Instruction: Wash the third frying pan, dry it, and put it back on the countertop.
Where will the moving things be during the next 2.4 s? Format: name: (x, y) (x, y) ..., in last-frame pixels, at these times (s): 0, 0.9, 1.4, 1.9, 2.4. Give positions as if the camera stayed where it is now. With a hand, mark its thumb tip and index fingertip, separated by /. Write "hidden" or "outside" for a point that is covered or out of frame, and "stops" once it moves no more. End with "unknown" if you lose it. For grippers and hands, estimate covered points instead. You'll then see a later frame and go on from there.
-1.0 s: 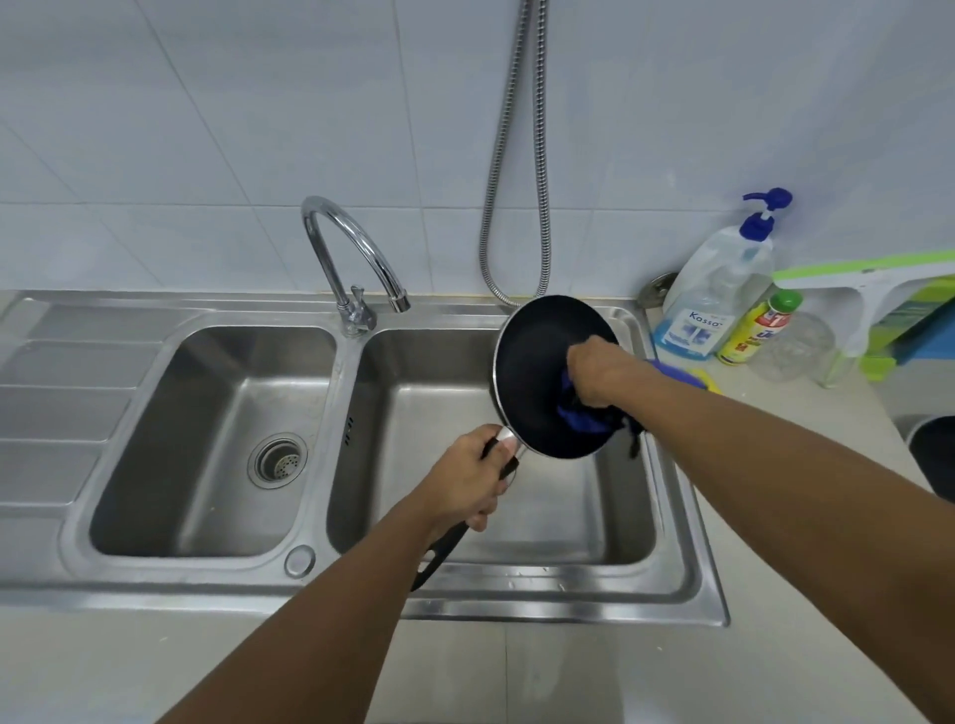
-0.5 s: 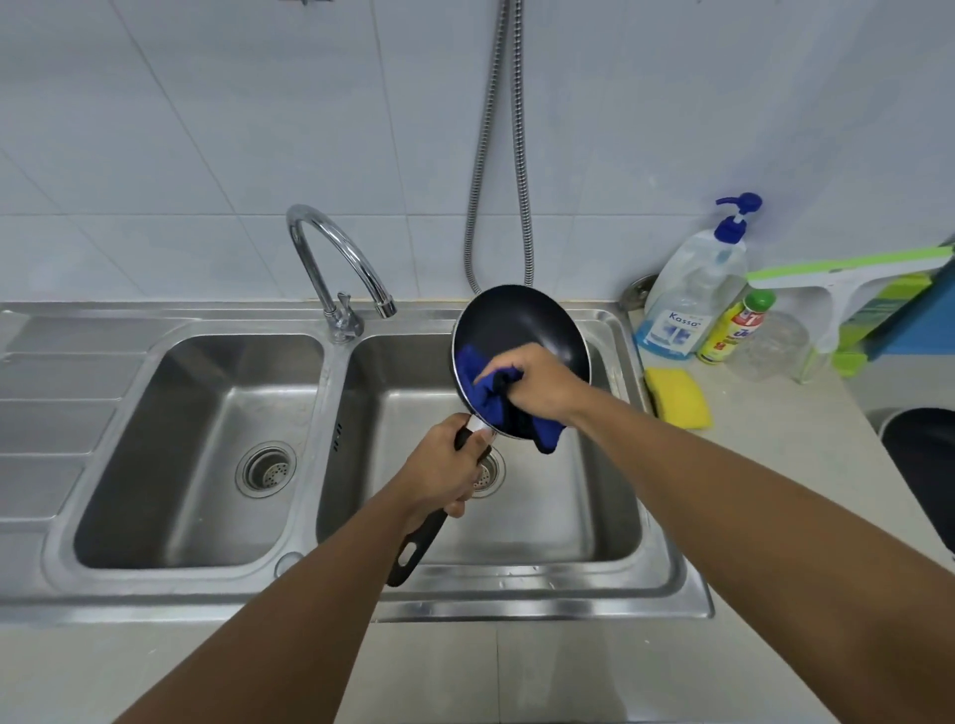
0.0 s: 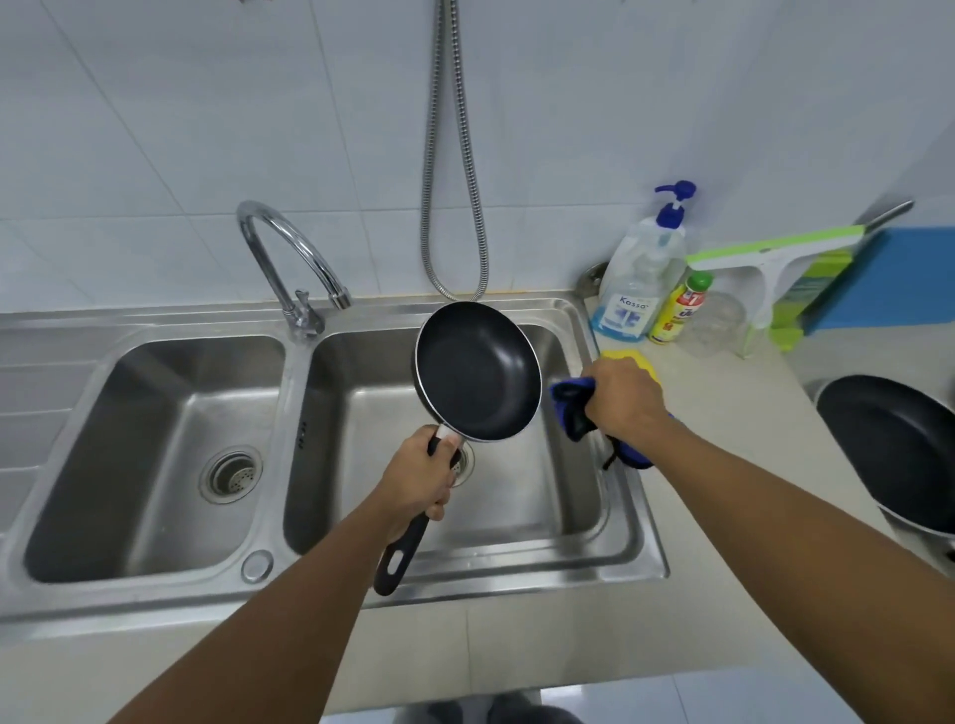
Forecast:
small black frying pan: (477, 373) (539, 378) (619, 370) (746, 403) (780, 423)
blue cloth: (592, 415) (692, 474) stops
left hand: (453, 431)/(456, 451) (520, 447)/(526, 466) (615, 448)/(607, 469) (759, 494)/(744, 495) (809, 509)/(798, 506)
right hand: (600, 403)/(584, 393) (636, 398)/(629, 390) (703, 399)/(671, 387) (828, 408)/(809, 389) (851, 425)/(841, 406)

